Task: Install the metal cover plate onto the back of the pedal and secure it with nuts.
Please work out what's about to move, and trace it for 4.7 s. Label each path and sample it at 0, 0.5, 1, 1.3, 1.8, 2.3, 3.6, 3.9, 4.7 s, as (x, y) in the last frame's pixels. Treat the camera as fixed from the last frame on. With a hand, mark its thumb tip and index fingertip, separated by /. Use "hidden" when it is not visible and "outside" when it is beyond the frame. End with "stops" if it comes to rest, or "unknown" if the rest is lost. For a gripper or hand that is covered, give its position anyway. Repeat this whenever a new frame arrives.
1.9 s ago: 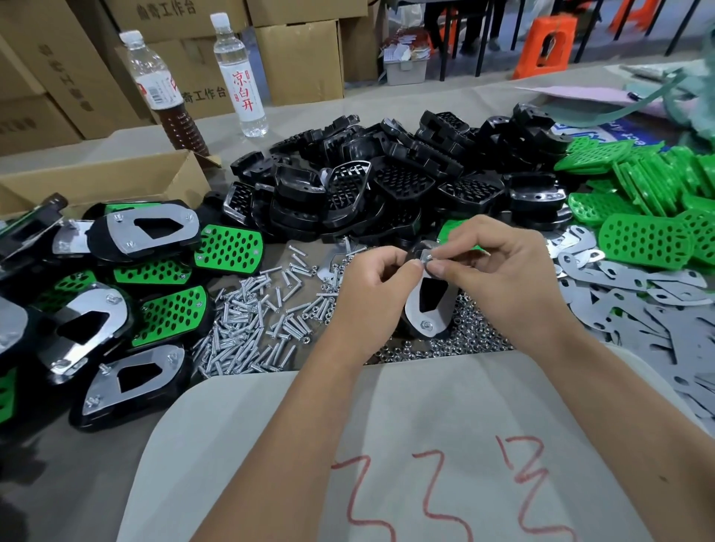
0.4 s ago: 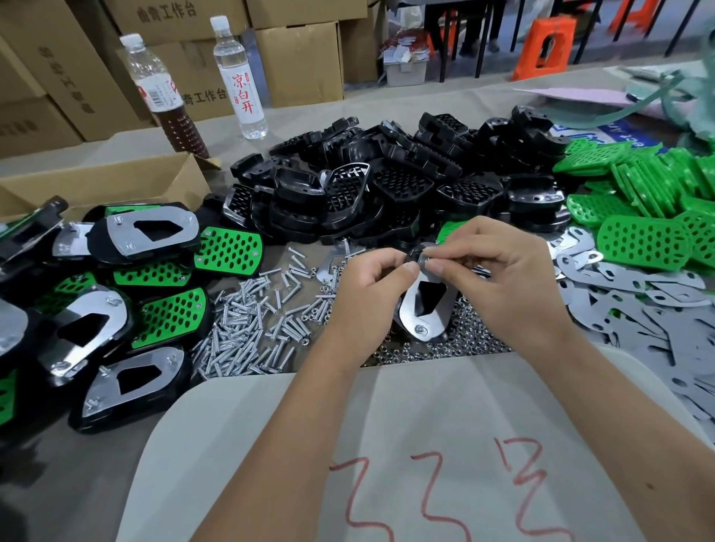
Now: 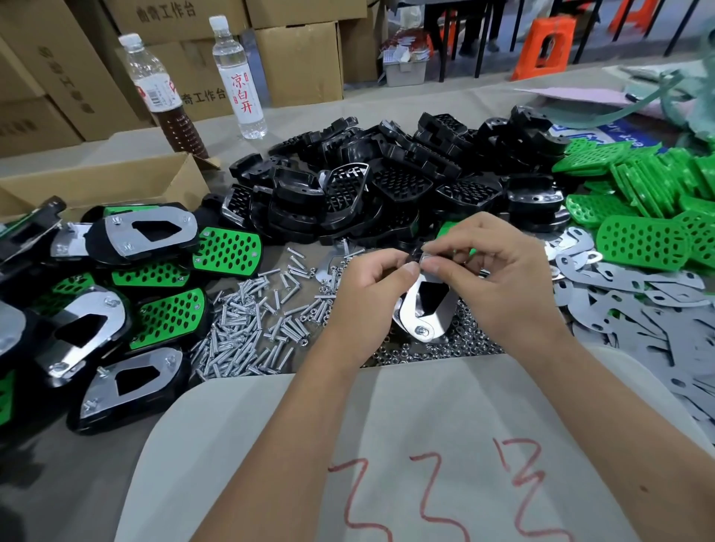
black pedal with metal cover plate: (426, 301) (419, 303) (424, 306) (419, 299) (418, 292) (416, 291) (434, 288) (441, 276) (435, 270)
left hand: (415, 261)/(407, 285) (408, 265)/(416, 279) (413, 267)/(433, 282) (410, 262)/(426, 280) (404, 258)/(422, 275) (401, 256)/(420, 271) (432, 270)/(421, 279) (445, 269)/(439, 256) (439, 258)/(426, 247)
right hand: (421, 265)/(425, 254) (421, 265)/(415, 259) (422, 267)/(431, 265) (426, 261)/(433, 268) (435, 252)/(427, 249) (425, 263)/(423, 241) (444, 233)/(450, 255) (462, 218)/(465, 258) (459, 232)/(454, 251)

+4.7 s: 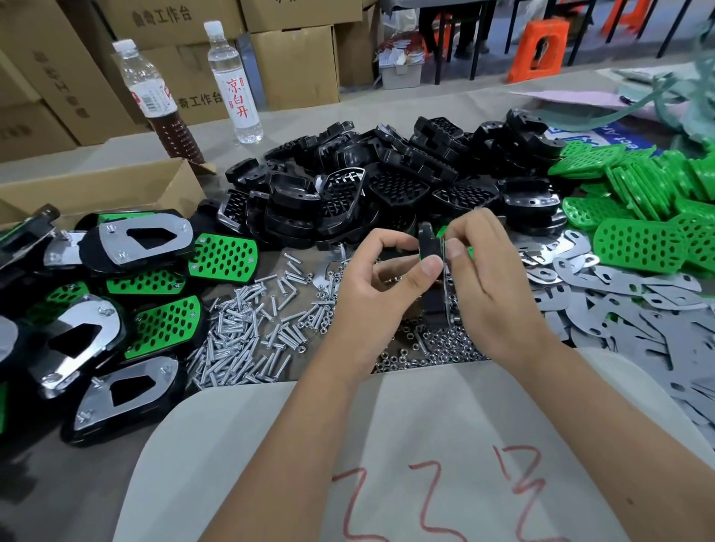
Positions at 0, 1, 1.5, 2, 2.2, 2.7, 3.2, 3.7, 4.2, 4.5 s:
black pedal with metal cover plate: (432, 276) (432, 274) (437, 279) (436, 279) (435, 277) (440, 279) (433, 270) (428, 273) (436, 270) (354, 230)
left hand: (436, 264)/(423, 253) (435, 267)/(417, 252) (440, 269)/(422, 253) (441, 270)/(423, 254) (441, 268)/(420, 252) (449, 277)/(424, 256) (442, 274)/(418, 250) (431, 261)/(421, 256) (435, 272)/(422, 260) (352, 232)/(325, 196)
right hand: (456, 237)/(451, 257) (454, 238)/(447, 258) (461, 229)/(455, 260) (456, 233)/(452, 261) (457, 233)/(451, 257) (463, 232)/(458, 268) (463, 229)/(456, 263) (452, 241)/(443, 252) (457, 229)/(463, 272) (363, 234)/(356, 236)

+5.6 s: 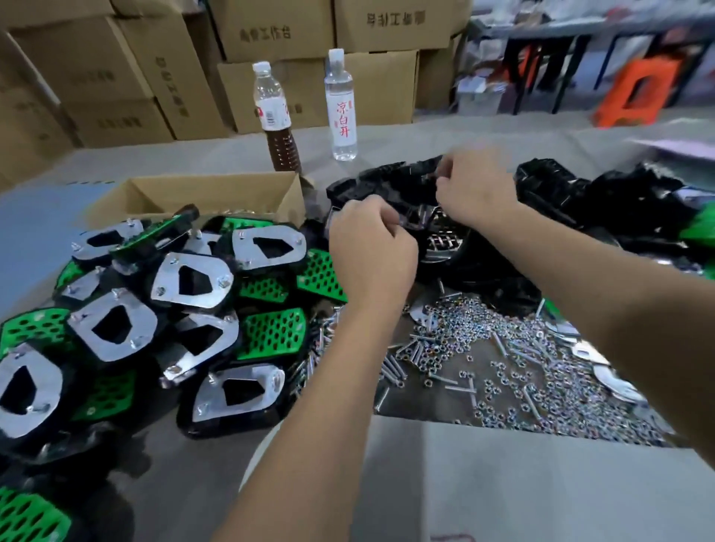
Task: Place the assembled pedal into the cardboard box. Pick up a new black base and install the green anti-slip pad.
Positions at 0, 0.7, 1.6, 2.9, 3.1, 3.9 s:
black plastic pedal base: hidden hidden hidden (511, 129) (594, 239) (691, 336)
black plastic pedal base: hidden hidden (516, 218) (497, 221) stops
left hand: (384, 234)/(397, 223) (435, 208)/(436, 205) (444, 209)/(457, 229) (485, 145)/(485, 144) (564, 245)/(583, 235) (667, 286)/(659, 325)
right hand: (448, 182)/(441, 183) (454, 199)/(464, 174) (499, 251)/(542, 225) (512, 108)/(518, 99) (616, 150)/(633, 205) outside

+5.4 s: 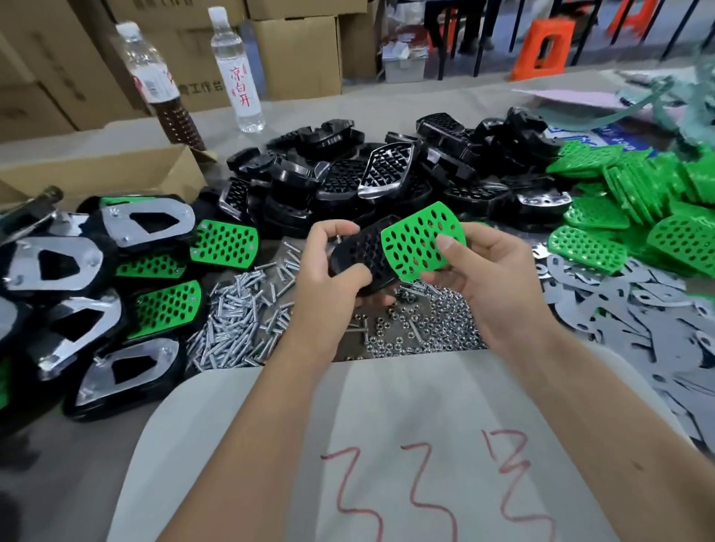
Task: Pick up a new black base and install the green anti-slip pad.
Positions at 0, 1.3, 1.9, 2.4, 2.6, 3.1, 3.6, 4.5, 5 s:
black plastic pedal base: (366, 257) (371, 267) (376, 268) (382, 263) (374, 266) (376, 261) (377, 268) (382, 267) (374, 262)
green perforated anti-slip pad: (423, 240) (396, 263) (392, 265) (462, 218) (397, 248) (398, 262) (395, 259) (401, 258) (392, 261)
left hand: (366, 274)/(358, 238) (346, 249)/(374, 233) (342, 248)/(370, 235) (336, 243)/(363, 242) (338, 238)/(368, 239) (348, 242)/(369, 241) (350, 244)/(367, 246) (352, 249)/(369, 245) (376, 264)/(361, 240)
right hand: (438, 239)/(430, 233) (400, 269)/(412, 235) (393, 271)/(409, 236) (459, 222)/(448, 208) (418, 248)/(417, 236) (414, 250)/(421, 237) (401, 255)/(417, 245) (405, 256)/(432, 258) (393, 262)/(425, 263)

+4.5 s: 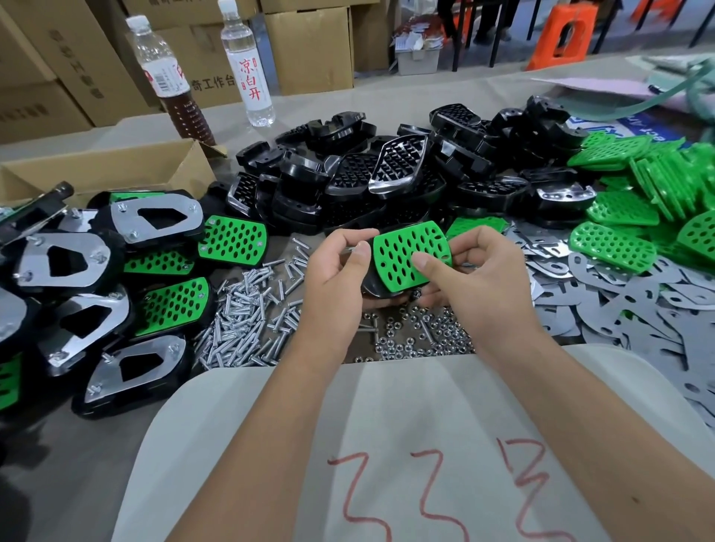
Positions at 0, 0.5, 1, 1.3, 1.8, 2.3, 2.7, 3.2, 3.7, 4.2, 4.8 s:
green perforated anti-slip pad: (411, 256) (401, 260) (415, 260) (410, 262) (408, 278) (455, 231) (423, 251) (414, 252) (427, 255) (416, 264) (409, 265)
left hand: (360, 246)/(378, 243) (385, 262)/(370, 238) (363, 247)/(387, 242) (391, 258)/(388, 241) (359, 243)/(389, 251) (364, 241)/(359, 257) (366, 239)/(361, 253) (367, 240)/(362, 255) (365, 244)/(365, 257) (362, 241)/(366, 257) (389, 276)/(363, 255)
right hand: (415, 255)/(444, 257) (403, 261)/(436, 262) (416, 259)/(429, 249) (410, 263)/(434, 263) (412, 279)/(406, 265) (459, 236)/(461, 207) (417, 260)/(421, 210) (410, 268)/(432, 238) (425, 242)/(431, 231) (410, 270)/(416, 233) (401, 272)/(427, 233)

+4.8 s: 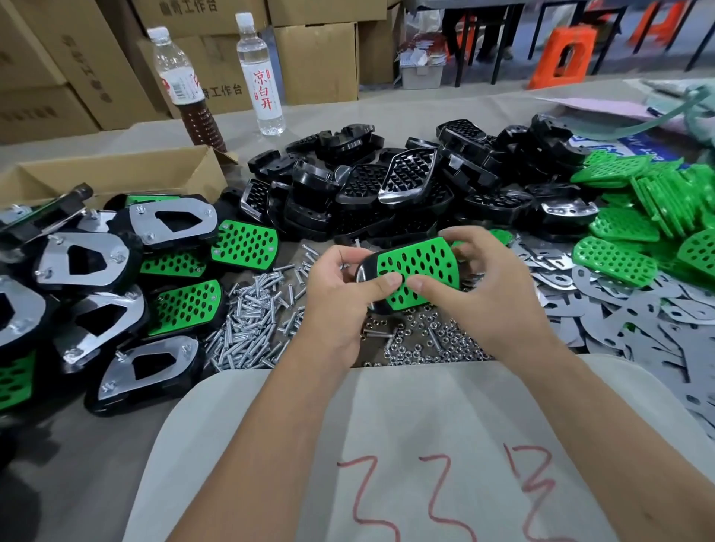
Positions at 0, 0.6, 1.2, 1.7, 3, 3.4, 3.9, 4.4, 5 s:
black plastic pedal base: (400, 275) (416, 274) (423, 276) (418, 276) (405, 262) (395, 241) (261, 227) (252, 223) (369, 273)
green perforated anti-slip pad: (418, 273) (440, 272) (438, 279) (431, 275) (417, 260) (409, 239) (278, 225) (268, 227) (372, 284)
left hand: (397, 284)/(373, 262) (421, 268)/(408, 265) (414, 268)/(414, 259) (404, 258)/(405, 263) (407, 276)/(394, 258) (398, 248)/(390, 241) (283, 230)/(250, 224) (262, 228)/(246, 216) (370, 266)/(382, 249)
right hand: (410, 280)/(436, 243) (431, 280)/(432, 255) (432, 286)/(424, 263) (432, 275)/(418, 258) (452, 267)/(432, 246) (443, 254)/(428, 243) (339, 300)/(345, 281) (316, 332)/(305, 330) (410, 256)/(410, 246)

